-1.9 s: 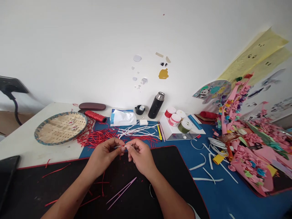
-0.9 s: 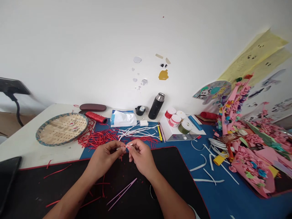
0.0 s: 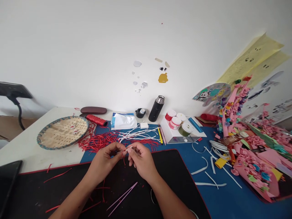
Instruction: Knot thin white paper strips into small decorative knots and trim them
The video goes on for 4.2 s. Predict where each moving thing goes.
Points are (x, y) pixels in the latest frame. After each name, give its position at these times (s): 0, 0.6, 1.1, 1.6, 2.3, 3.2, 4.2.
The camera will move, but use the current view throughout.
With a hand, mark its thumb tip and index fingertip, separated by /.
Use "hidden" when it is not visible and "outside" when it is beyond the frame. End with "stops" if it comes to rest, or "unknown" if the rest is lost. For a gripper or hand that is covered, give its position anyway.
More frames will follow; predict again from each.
white paper strip with red knot: (126, 150) (127, 149) (127, 150) (127, 149) (124, 148) (122, 149) (120, 150)
left hand: (127, 151)/(126, 153) (127, 151)/(126, 152) (126, 151)/(125, 153) (126, 151)/(126, 152) (125, 149)/(123, 148) (124, 145)/(121, 148) (125, 144)/(121, 148)
right hand: (127, 147)/(126, 150) (128, 148)/(127, 150) (128, 147)/(127, 150) (127, 148)/(126, 150) (124, 152)/(124, 151) (125, 151)/(124, 156) (124, 153)/(122, 158)

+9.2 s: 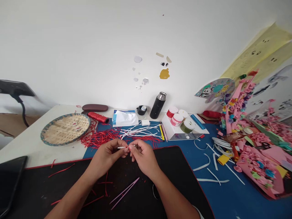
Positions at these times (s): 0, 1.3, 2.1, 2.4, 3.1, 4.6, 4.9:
right hand: (129, 145)/(128, 149) (129, 146)/(128, 150) (129, 145)/(130, 149) (128, 145)/(129, 150) (134, 140)/(131, 143) (130, 146)/(129, 151) (129, 146)/(129, 151)

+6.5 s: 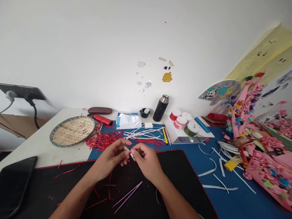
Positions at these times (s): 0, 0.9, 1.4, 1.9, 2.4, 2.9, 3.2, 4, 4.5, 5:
white paper strip with red knot: (130, 152) (131, 152) (132, 154) (132, 144) (132, 150) (132, 147) (132, 147) (129, 149) (128, 147) (127, 148)
left hand: (132, 150)/(132, 146) (132, 149)/(129, 148) (133, 155)/(134, 158) (130, 148)/(128, 150) (131, 146)/(130, 151) (133, 149)/(130, 154) (135, 150)/(130, 156) (133, 151)/(130, 152) (129, 146)/(128, 149) (128, 146)/(129, 148)
right hand: (132, 150)/(132, 155) (133, 148)/(136, 153) (131, 149)/(133, 153) (136, 143)/(134, 147) (134, 144)/(136, 149) (134, 145)/(133, 148) (134, 145)/(134, 149) (133, 146)/(134, 150) (130, 150)/(131, 151) (130, 151)/(130, 150)

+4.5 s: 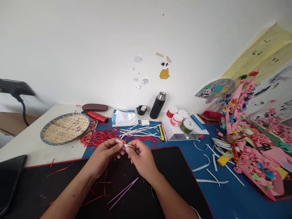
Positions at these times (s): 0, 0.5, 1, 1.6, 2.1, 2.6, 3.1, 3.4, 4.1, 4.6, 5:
white paper strip with red knot: (124, 144) (122, 145) (123, 147) (121, 145) (111, 137) (110, 137) (109, 135) (110, 136) (118, 141) (117, 141) (114, 137)
purple tweezers: (125, 192) (125, 192) (125, 192) (125, 192) (125, 192) (116, 193) (104, 188) (107, 177) (122, 155) (127, 155) (117, 148)
left hand: (125, 143)/(124, 147) (124, 143)/(125, 145) (125, 145)/(126, 148) (122, 142)/(123, 145) (113, 134)/(112, 137) (113, 132)/(111, 137) (111, 133)/(111, 137) (112, 134)/(112, 138) (120, 139)/(119, 142) (117, 139)/(118, 140) (110, 137)/(112, 135)
right hand: (126, 147)/(126, 148) (126, 149)/(126, 147) (125, 151)/(124, 150) (126, 149)/(124, 150) (115, 200)/(117, 182) (112, 207)/(116, 192) (108, 193)/(111, 192) (115, 173)/(111, 175) (124, 148)/(124, 152) (125, 146)/(126, 150) (118, 159)/(120, 145)

